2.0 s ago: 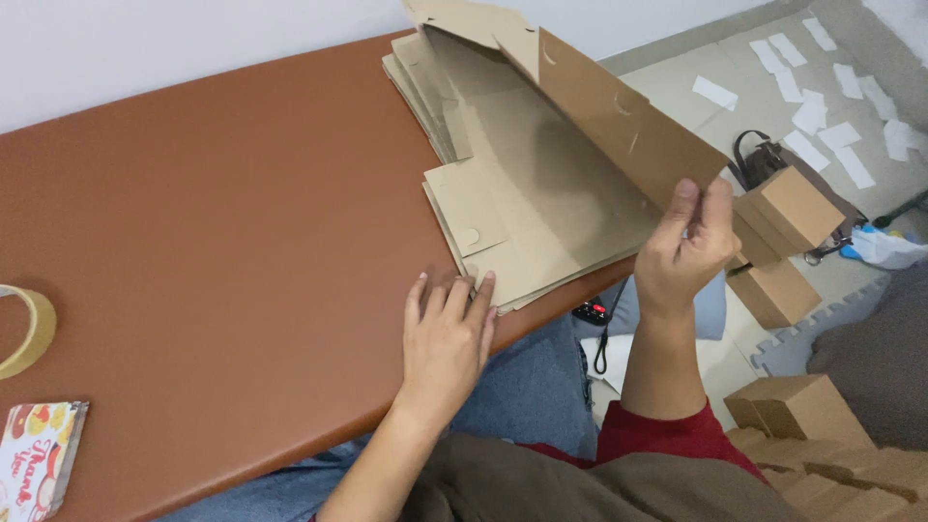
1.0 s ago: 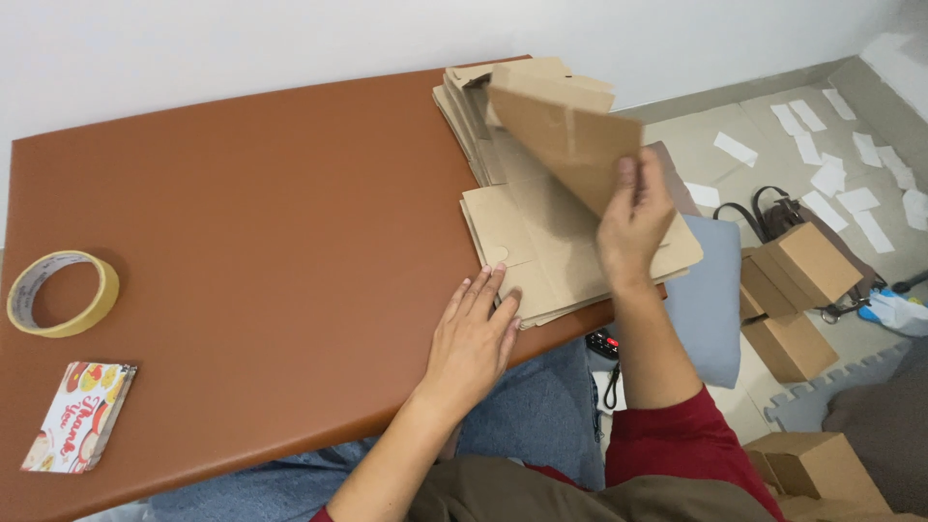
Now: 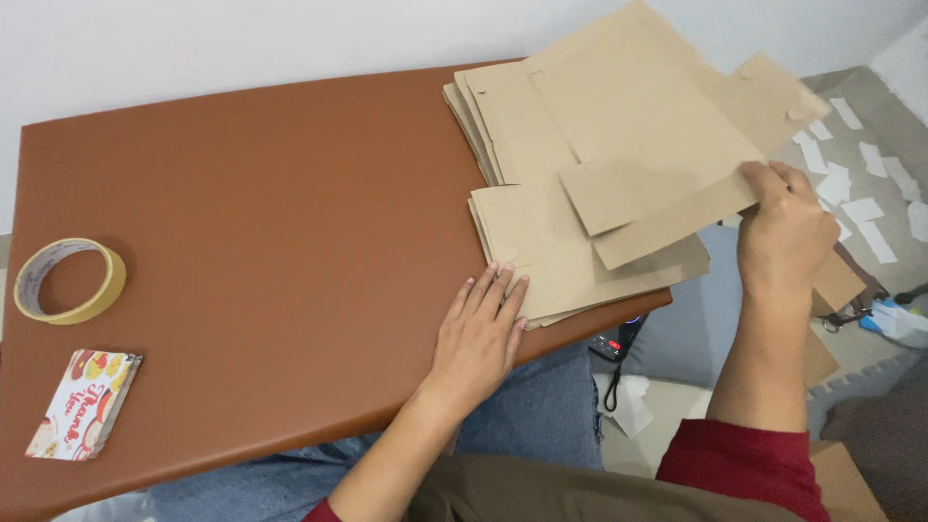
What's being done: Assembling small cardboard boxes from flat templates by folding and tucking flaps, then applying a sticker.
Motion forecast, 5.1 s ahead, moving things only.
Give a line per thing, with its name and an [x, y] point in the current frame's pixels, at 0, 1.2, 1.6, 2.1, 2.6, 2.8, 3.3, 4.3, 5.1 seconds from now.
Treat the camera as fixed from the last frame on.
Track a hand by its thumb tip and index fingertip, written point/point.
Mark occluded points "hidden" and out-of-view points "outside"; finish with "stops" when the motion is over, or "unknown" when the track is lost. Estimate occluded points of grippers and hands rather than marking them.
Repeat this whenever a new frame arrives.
brown cardboard box template: [660, 138] [306, 270] [298, 260] [312, 255] [311, 257] [316, 263] [326, 330] [326, 293] [331, 299]
left hand: [522, 318]/[526, 279] [249, 415]/[245, 401] [239, 364]/[222, 328] [226, 370]/[234, 315] [316, 391]/[271, 316] [335, 421]/[270, 325] [202, 451]/[216, 430] [272, 337]/[276, 296] [233, 354]/[193, 294]
right hand: [769, 213]/[747, 168] [438, 347]/[420, 329] [416, 307]/[401, 282] [245, 440]/[228, 366] [409, 337]/[409, 272] [399, 373]/[411, 284] [463, 389]/[433, 384] [370, 394]/[336, 369] [313, 384]/[267, 354]

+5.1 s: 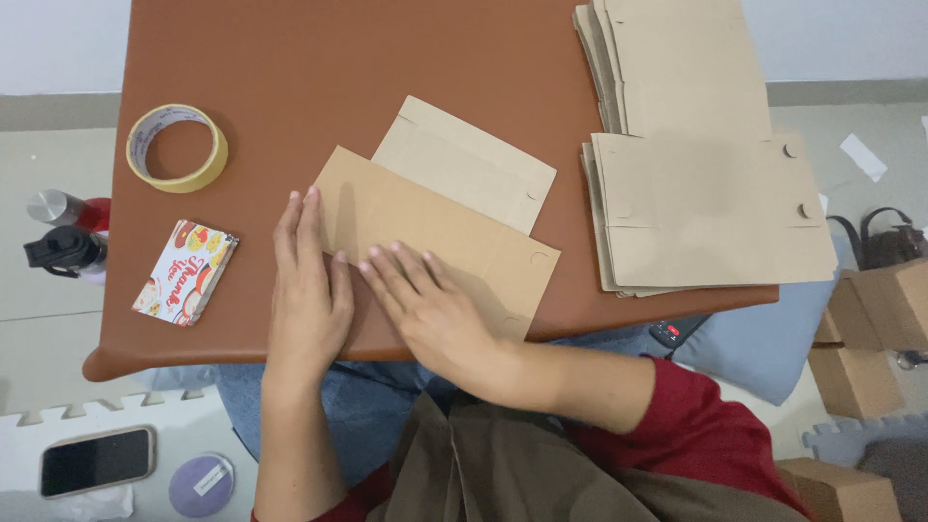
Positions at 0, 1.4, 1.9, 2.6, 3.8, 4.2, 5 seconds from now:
brown cardboard box template: [439, 225] [435, 228] [427, 231] [428, 232] [463, 234] [423, 239] [411, 236]
left hand: [339, 260]/[315, 190] [454, 287]/[440, 234] [454, 289]/[441, 233] [453, 292]/[440, 235] [371, 325]/[335, 288] [395, 327]/[365, 290] [403, 328]/[420, 259]
right hand: [402, 306]/[365, 267] [507, 297]/[524, 249] [466, 263]/[479, 208] [478, 342]/[498, 267] [618, 239]/[618, 233] [490, 286]/[486, 270] [468, 270]/[475, 220]

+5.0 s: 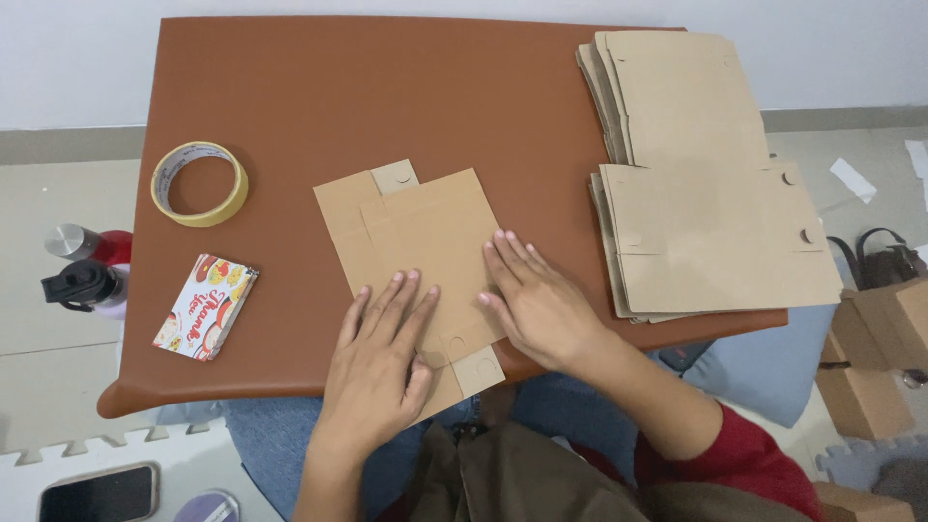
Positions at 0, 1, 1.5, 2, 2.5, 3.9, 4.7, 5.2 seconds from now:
brown cardboard box template: [425, 264] [419, 279] [435, 285] [441, 233] [436, 201] [444, 220] [435, 216] [435, 213]
left hand: [419, 356]/[435, 287] [411, 358]/[417, 280] [390, 347]/[397, 268] [458, 363]/[480, 311] [487, 317]/[499, 279] [498, 359]/[496, 324] [482, 356]/[480, 318] [465, 347]/[477, 312]
right hand: [480, 296]/[485, 246] [496, 344]/[495, 277] [518, 337]/[490, 317] [544, 170]/[547, 177] [511, 125]/[517, 94] [560, 344]/[556, 319] [486, 354]/[489, 290] [484, 409]/[491, 338]

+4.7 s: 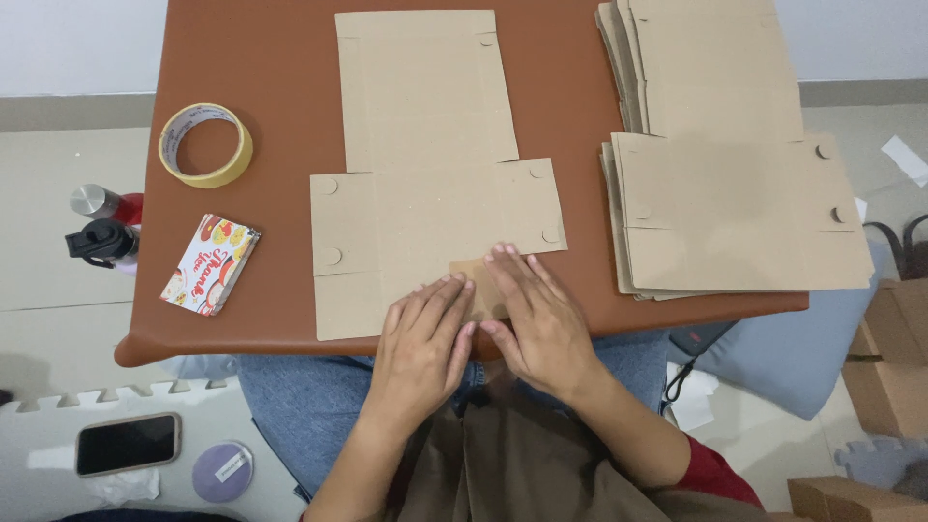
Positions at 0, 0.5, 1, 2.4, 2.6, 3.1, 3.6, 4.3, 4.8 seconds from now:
left hand: [475, 325]/[475, 287] [459, 315]/[471, 280] [364, 343]/[272, 309] [428, 284]/[322, 235] [425, 283]/[317, 233] [419, 282]/[422, 225] [418, 284]/[420, 228] [424, 236]/[422, 221] [480, 233]/[442, 177]
right hand: [479, 323]/[485, 259] [474, 377]/[485, 308] [486, 369]/[482, 326] [495, 321]/[552, 238] [494, 323]/[542, 241] [497, 318]/[547, 268] [493, 319]/[544, 232] [451, 258]/[461, 199] [458, 216]/[472, 167]

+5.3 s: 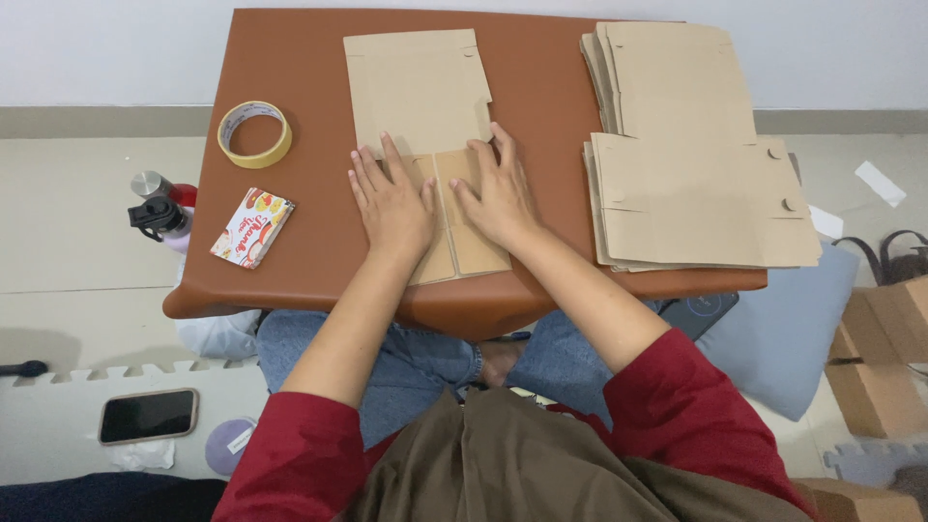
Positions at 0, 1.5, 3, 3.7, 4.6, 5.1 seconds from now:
brown cardboard box template: [428, 152] [434, 156] [443, 172] [437, 173] [392, 176] [397, 178]
left hand: [432, 184]/[384, 138] [394, 142]/[383, 87] [395, 66]/[373, 42] [293, 67]/[311, 83] [452, 238]/[441, 197] [483, 247]/[491, 244]
right hand: [457, 182]/[469, 146] [462, 118]/[465, 74] [440, 123]/[476, 97] [563, 184]/[545, 161] [557, 217]/[562, 194] [547, 233]/[548, 227]

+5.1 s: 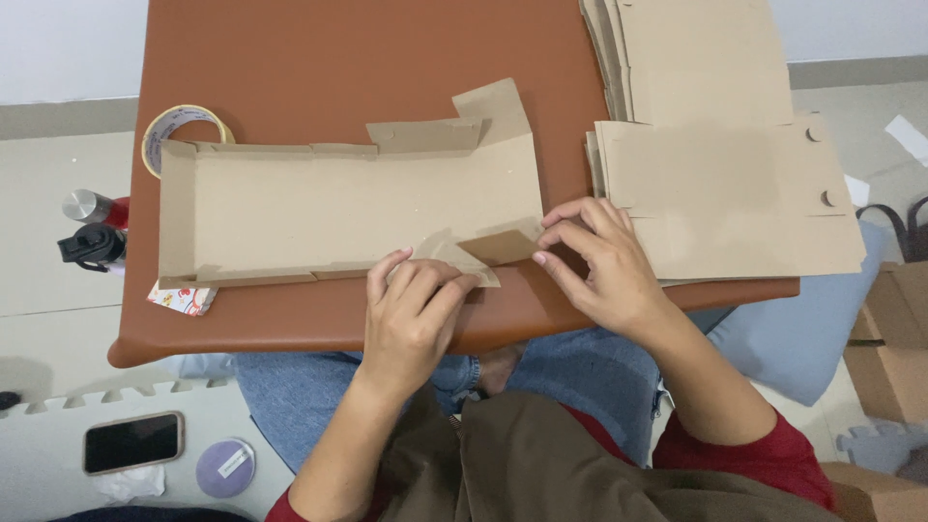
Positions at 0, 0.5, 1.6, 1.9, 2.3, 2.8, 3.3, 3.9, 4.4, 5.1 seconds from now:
brown cardboard box template: [355, 206] [346, 202] [344, 202] [345, 202] [347, 201] [369, 207] [450, 173] [425, 177] [423, 172] [428, 182]
left hand: [464, 284]/[473, 283] [478, 289]/[476, 303] [471, 287]/[474, 302] [466, 292]/[477, 304] [475, 300]/[477, 285] [486, 313]/[499, 313] [346, 248]/[370, 244] [467, 313]/[467, 312] [436, 302]/[424, 294] [437, 294]/[431, 299]
right hand: [540, 257]/[542, 250] [495, 265]/[497, 268] [488, 281]/[493, 284] [483, 270]/[487, 287] [484, 268]/[492, 275] [518, 140]/[482, 153] [575, 243]/[527, 250] [509, 249]/[512, 257] [516, 248]/[515, 259] [457, 313]/[461, 312]

